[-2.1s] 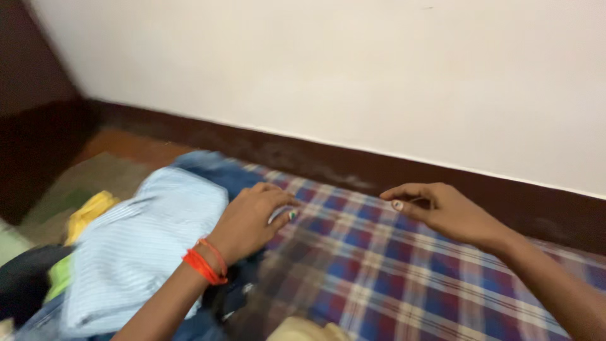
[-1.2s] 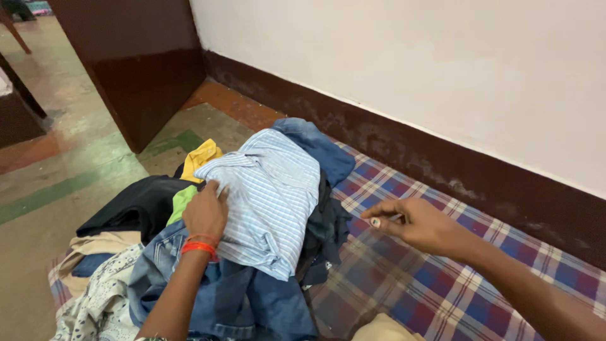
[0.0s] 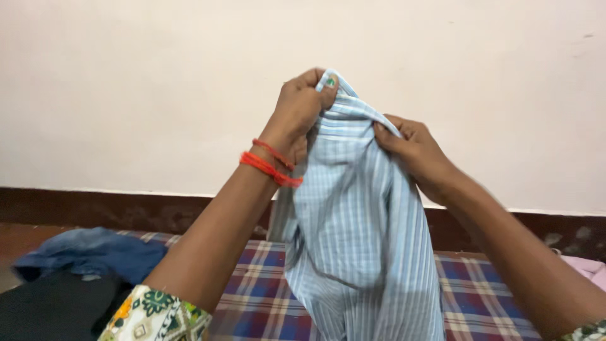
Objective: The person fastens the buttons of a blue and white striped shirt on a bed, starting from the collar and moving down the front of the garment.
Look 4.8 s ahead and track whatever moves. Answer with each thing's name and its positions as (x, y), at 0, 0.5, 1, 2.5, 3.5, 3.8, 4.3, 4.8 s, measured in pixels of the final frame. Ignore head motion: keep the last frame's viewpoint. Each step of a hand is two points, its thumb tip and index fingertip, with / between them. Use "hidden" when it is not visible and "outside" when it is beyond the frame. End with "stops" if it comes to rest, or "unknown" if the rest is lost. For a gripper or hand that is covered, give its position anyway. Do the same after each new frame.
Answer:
blue and white striped shirt: (358, 232) (371, 224) (362, 242) (394, 267) (396, 280) (410, 238) (388, 239) (388, 263)
left hand: (340, 81)/(344, 89) (377, 37)/(398, 25) (304, 144)/(295, 143) (348, 119)/(347, 122) (392, 101)/(370, 109) (376, 125)/(351, 123) (314, 122)/(317, 130) (320, 143)/(307, 146)
right hand: (375, 128)/(358, 132) (370, 203)/(379, 191) (454, 145)/(451, 134) (406, 193)/(409, 193) (431, 141)/(430, 144) (422, 151)/(430, 148) (375, 95)/(382, 111) (513, 175)/(520, 167)

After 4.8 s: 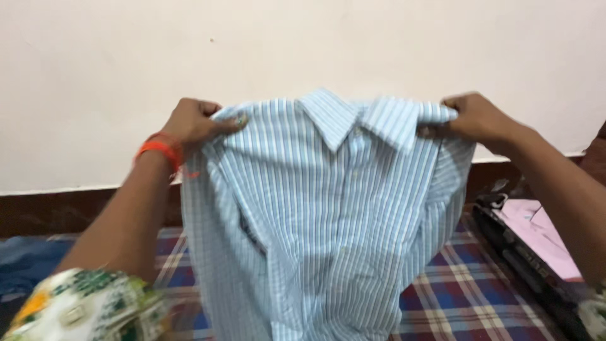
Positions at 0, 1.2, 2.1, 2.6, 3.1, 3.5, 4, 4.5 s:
blue and white striped shirt: (327, 237) (325, 176) (344, 107) (310, 222) (309, 266) (307, 278) (322, 326) (321, 339)
left hand: (239, 123)/(228, 128) (143, 51)/(157, 63) outside (162, 138)/(160, 134) (163, 164)/(168, 169) (176, 178)/(179, 172) (265, 292)/(270, 276) (247, 325)/(253, 307)
right hand: (426, 135)/(432, 127) (452, 59)/(450, 55) outside (415, 151)/(415, 142) (413, 171)/(412, 168) (421, 177)/(422, 176) (371, 277)/(371, 258) (395, 309)/(392, 291)

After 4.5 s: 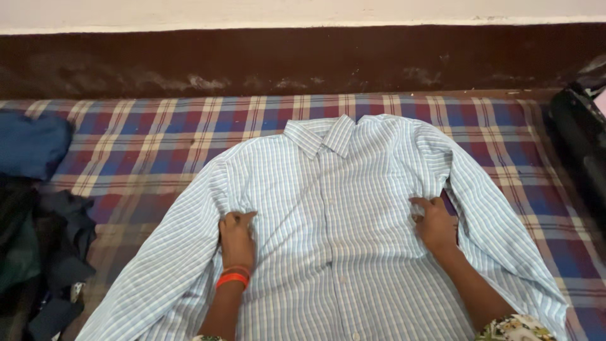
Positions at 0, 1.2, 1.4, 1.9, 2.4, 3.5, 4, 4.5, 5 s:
blue and white striped shirt: (331, 251) (333, 269) (335, 271) (331, 279) (334, 285) (338, 289) (334, 292) stops
left hand: (247, 230)/(253, 212) (275, 233)/(277, 221) (284, 230)/(289, 211) (312, 232)/(325, 204) (315, 234)/(317, 221) (317, 232)/(321, 229) (321, 235)/(324, 235) (320, 237)/(324, 236) (327, 237)/(322, 231)
right hand: (414, 219)/(414, 200) (378, 226)/(379, 216) (343, 200)/(339, 180) (335, 220)/(344, 221) (322, 241)/(329, 235) (334, 235)/(342, 238) (332, 240)/(332, 239) (332, 241)/(334, 244) (337, 234)/(336, 237)

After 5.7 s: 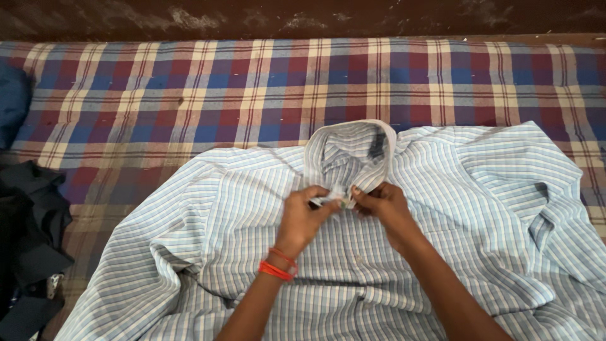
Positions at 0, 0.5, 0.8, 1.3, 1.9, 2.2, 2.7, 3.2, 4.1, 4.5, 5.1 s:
blue and white striped shirt: (346, 258) (344, 256) (342, 255) (342, 255) (344, 256) (344, 256) (347, 254) (353, 252) (350, 214) (346, 209) (346, 211)
left hand: (337, 205)/(333, 199) (294, 185)/(287, 174) (310, 193)/(321, 170) (319, 204)/(334, 185) (335, 201)/(337, 194) (333, 199)/(334, 197) (309, 190)/(313, 178) (250, 175)/(231, 152) (321, 203)/(337, 174) (333, 180)/(335, 162) (339, 181)/(342, 173)
right hand: (354, 191)/(354, 198) (395, 172)/(407, 187) (374, 177)/(380, 195) (344, 191)/(352, 207) (347, 197)/(352, 200) (348, 200)/(348, 205) (373, 185)/(378, 186) (425, 134)/(452, 102) (352, 184)/(354, 172) (347, 177)/(353, 170) (351, 172)/(351, 176)

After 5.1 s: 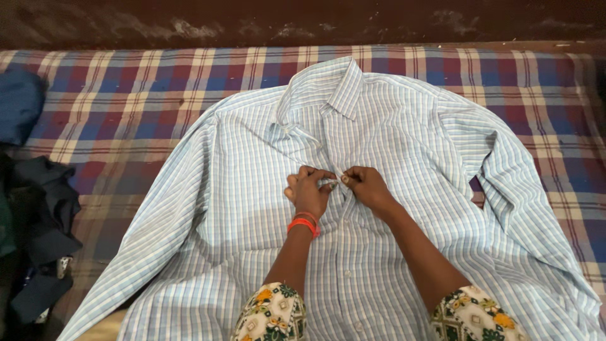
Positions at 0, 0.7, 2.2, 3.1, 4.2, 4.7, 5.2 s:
left hand: (331, 187)/(334, 179) (332, 184)/(332, 179) (201, 148)/(186, 143) (324, 222)/(334, 185) (341, 209)/(343, 201) (337, 208)/(340, 201) (274, 189)/(258, 168)
right hand: (343, 178)/(343, 182) (342, 175)/(344, 175) (467, 127)/(472, 128) (333, 213)/(350, 200) (351, 203)/(352, 203) (352, 201)/(355, 201) (399, 187)/(402, 180)

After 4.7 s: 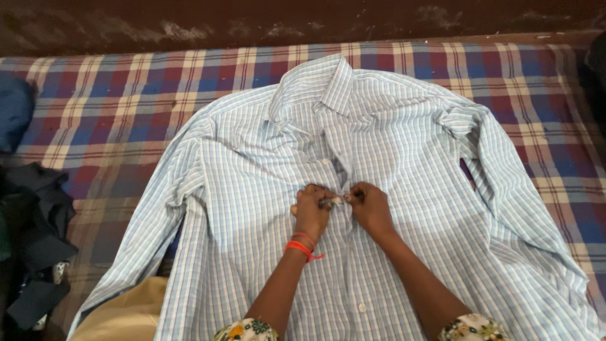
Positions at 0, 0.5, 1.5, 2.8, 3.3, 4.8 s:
left hand: (332, 204)/(335, 197) (269, 187)/(253, 166) (195, 149)/(176, 131) (311, 229)/(341, 205) (334, 225)/(338, 210) (329, 215)/(334, 207)
right hand: (346, 197)/(350, 196) (392, 181)/(395, 175) (432, 145)/(460, 127) (334, 222)/(346, 214) (344, 215)/(349, 211) (349, 217)/(352, 213)

